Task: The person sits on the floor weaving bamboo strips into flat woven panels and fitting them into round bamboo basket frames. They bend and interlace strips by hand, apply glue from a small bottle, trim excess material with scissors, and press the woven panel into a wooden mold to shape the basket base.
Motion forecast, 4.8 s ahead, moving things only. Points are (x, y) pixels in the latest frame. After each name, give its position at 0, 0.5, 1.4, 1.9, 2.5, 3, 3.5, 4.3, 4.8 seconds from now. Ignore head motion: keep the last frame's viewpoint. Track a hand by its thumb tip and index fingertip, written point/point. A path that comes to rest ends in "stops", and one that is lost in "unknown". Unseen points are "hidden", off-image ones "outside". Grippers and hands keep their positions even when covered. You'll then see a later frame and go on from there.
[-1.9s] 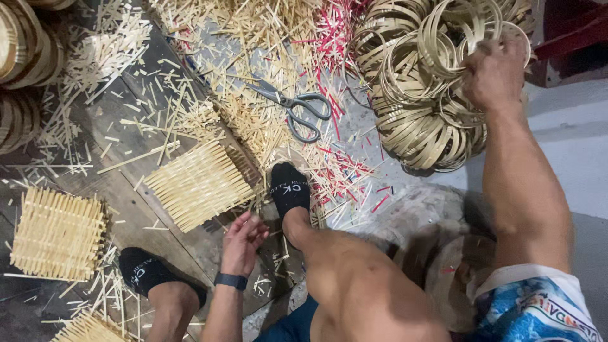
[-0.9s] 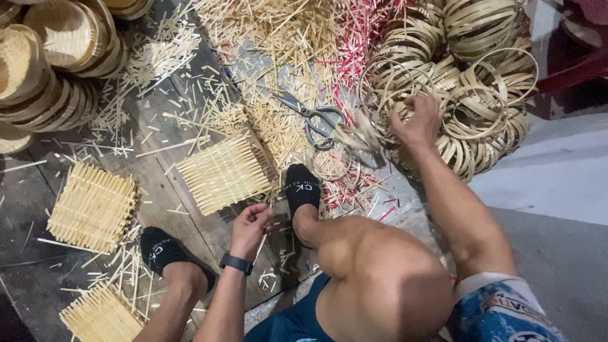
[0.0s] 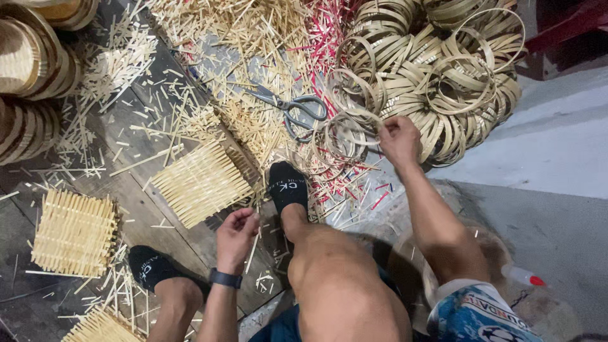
thin bamboo ring: (353, 133) (231, 161) (247, 223) (227, 198) (259, 192) (261, 202) outside hidden hidden
left hand: (256, 215)/(254, 211) (175, 177)/(200, 153) (145, 174)/(216, 204) (209, 213)/(221, 198) (242, 201)/(250, 191) (175, 180)/(180, 192) outside (182, 200)/(186, 191) (206, 195)/(205, 186)
right hand: (378, 129)/(383, 124) (276, 140)/(277, 134) (205, 212)/(191, 207) (241, 189)/(235, 180) (278, 183)/(273, 175) (350, 121)/(327, 125) (342, 134)/(337, 133) (374, 110)/(380, 107) (360, 93)/(369, 85)

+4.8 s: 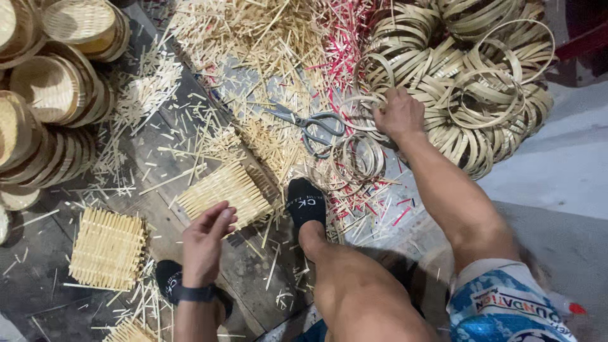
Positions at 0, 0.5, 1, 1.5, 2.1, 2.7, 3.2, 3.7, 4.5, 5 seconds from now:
woven bamboo panel: (224, 196) (224, 196) (224, 196) (224, 196) (224, 196) (224, 196) (224, 196) (224, 196) (224, 196) (237, 194)
thin bamboo ring: (366, 116) (374, 112) (272, 219) (254, 256) (201, 208) (216, 200) (241, 195) (238, 194) (239, 194) (249, 193)
left hand: (228, 214)/(227, 204) (276, 188)/(268, 174) (231, 195)/(242, 189) (162, 202)/(205, 233) (137, 211)/(157, 213) (171, 194)/(182, 200) (217, 208)/(212, 206) (214, 202)/(208, 204) (217, 204)/(212, 204) (221, 172)/(223, 171)
right hand: (379, 107)/(388, 99) (345, 97)/(353, 101) (238, 206)/(233, 190) (202, 246)/(195, 236) (222, 150)/(222, 176) (237, 174)/(237, 171) (257, 176)/(258, 168) (255, 174)/(259, 167) (252, 177)/(256, 170) (255, 214)/(261, 225)

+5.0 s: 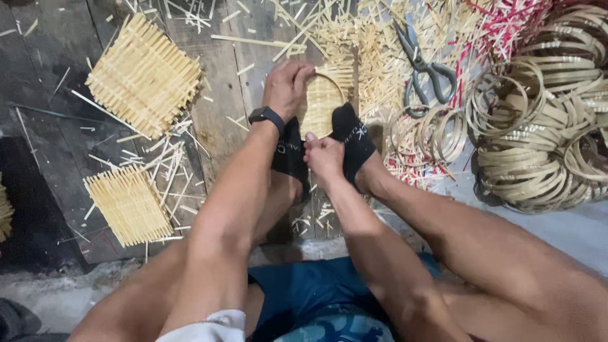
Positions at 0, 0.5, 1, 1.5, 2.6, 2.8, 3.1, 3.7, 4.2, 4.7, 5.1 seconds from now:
gray metal scissors: (420, 66) (420, 66) (420, 66) (420, 66) (369, 117) (387, 117) (376, 94) (381, 87) (377, 82) stops
woven bamboo panel: (320, 103) (317, 102) (319, 105) (320, 108) (322, 87) (324, 86) (326, 88) (328, 92) (327, 94) (328, 95) (318, 94)
round wooden mold: hidden hidden hidden (300, 99) (315, 93) (317, 93) (320, 95) (322, 98) (322, 99) (324, 101) (316, 99)
thin bamboo ring: (318, 106) (315, 108) (311, 104) (302, 99) (315, 90) (316, 89) (319, 92) (320, 96) (322, 96) (324, 98) (314, 96)
left hand: (311, 67)/(311, 66) (312, 61)/(308, 66) (312, 56)/(308, 59) (301, 136)/(307, 123) (334, 111)/(310, 84) (333, 108)/(311, 77) (341, 108)/(312, 76) (327, 119)/(327, 78) (340, 116)/(330, 83) (328, 125)/(336, 89) (333, 112)/(314, 73)
right hand: (307, 131)/(306, 145) (333, 79)/(336, 88) (371, 44)/(374, 64) (383, 130)/(384, 120) (355, 141)/(363, 151) (370, 140)/(388, 135) (378, 114)/(403, 97) (391, 99)/(407, 91) (385, 101)/(405, 81) stops

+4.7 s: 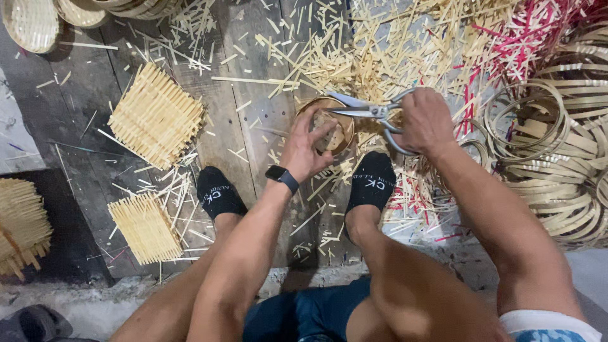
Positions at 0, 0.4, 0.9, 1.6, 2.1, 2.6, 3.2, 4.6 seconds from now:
gray metal scissors: (376, 112) (374, 110) (367, 112) (369, 113) (380, 107) (411, 88) (406, 80) (406, 80)
woven bamboo panel: (326, 125) (315, 126) (320, 129) (312, 124) (314, 123) (316, 125) (316, 141) (313, 132)
round wooden mold: (326, 128) (317, 128) (321, 129) (311, 124) (315, 122) (315, 126) (315, 153) (327, 143)
thin bamboo ring: (326, 125) (315, 125) (320, 128) (312, 123) (314, 122) (316, 124) (317, 139) (313, 131)
left hand: (328, 154)/(334, 119) (332, 142)/(310, 106) (324, 144)/(314, 111) (330, 143)/(325, 115) (327, 149)/(336, 126) (294, 103)/(290, 99) (304, 122)/(303, 116) (305, 152)/(304, 142)
right hand: (386, 128)/(409, 107) (385, 127)/(408, 107) (380, 129)/(400, 109) (395, 121)/(405, 113) (388, 126)/(412, 114) (395, 116)/(428, 109) (331, 133)/(338, 129) (348, 142)/(347, 141)

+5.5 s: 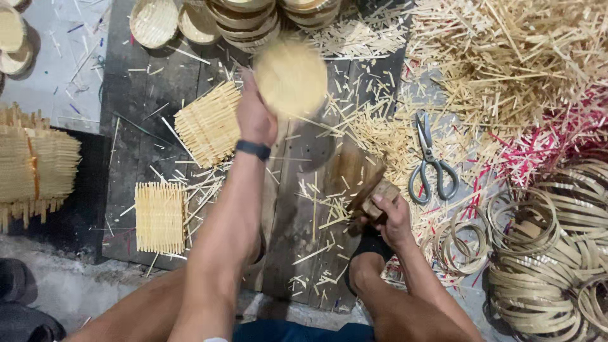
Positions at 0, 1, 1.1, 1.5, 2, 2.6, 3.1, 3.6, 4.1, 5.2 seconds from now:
woven bamboo panel: (211, 123) (217, 118) (217, 118) (230, 91) (340, 181) stops
round wooden mold: (372, 198) (340, 183) (340, 183) (338, 181) hidden hidden hidden hidden hidden hidden
thin bamboo ring: hidden hidden hidden hidden hidden hidden (446, 247) (393, 237) (374, 266) (346, 184)
left hand: (247, 75)/(271, 74) (240, 147)/(230, 130) (238, 146)/(233, 139) (252, 132)/(250, 128) (310, 184)/(300, 169) (293, 179)/(280, 163) (324, 162)/(325, 153) (371, 192)/(374, 196) (342, 162)/(343, 208) (316, 147)/(320, 151)
right hand: (379, 199)/(373, 193) (363, 194)/(358, 191) (365, 194)/(359, 194) (385, 184)/(375, 183) (363, 191)/(366, 187) (444, 200)/(454, 196) (458, 221)/(453, 221) (406, 212)/(417, 196) (363, 226)/(369, 225) (377, 183)/(378, 177)

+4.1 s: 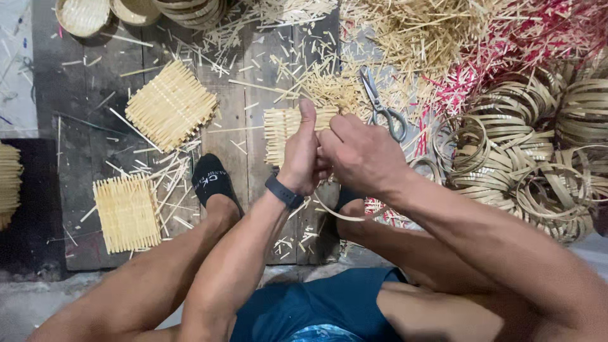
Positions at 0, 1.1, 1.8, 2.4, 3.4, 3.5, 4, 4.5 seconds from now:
woven bamboo panel: (290, 133) (290, 133) (290, 133) (290, 133) (313, 135) (312, 136) (308, 136) (305, 138)
thin bamboo ring: (347, 188) (310, 139) (302, 142) (303, 142) (311, 144) (309, 144) stops
left hand: (300, 102)/(310, 147) (275, 108)/(280, 112) (277, 135)/(272, 131) (279, 137)/(274, 131) (306, 113)/(304, 111) (303, 112)/(303, 112) (308, 114)/(305, 115) (298, 101)/(301, 111)
right hand: (329, 152)/(334, 148) (338, 131)/(337, 128) (327, 135)/(329, 130) (327, 132)/(330, 128) (297, 168)/(297, 180) (298, 169)/(298, 180) (323, 128)/(325, 132) (339, 109)/(342, 121)

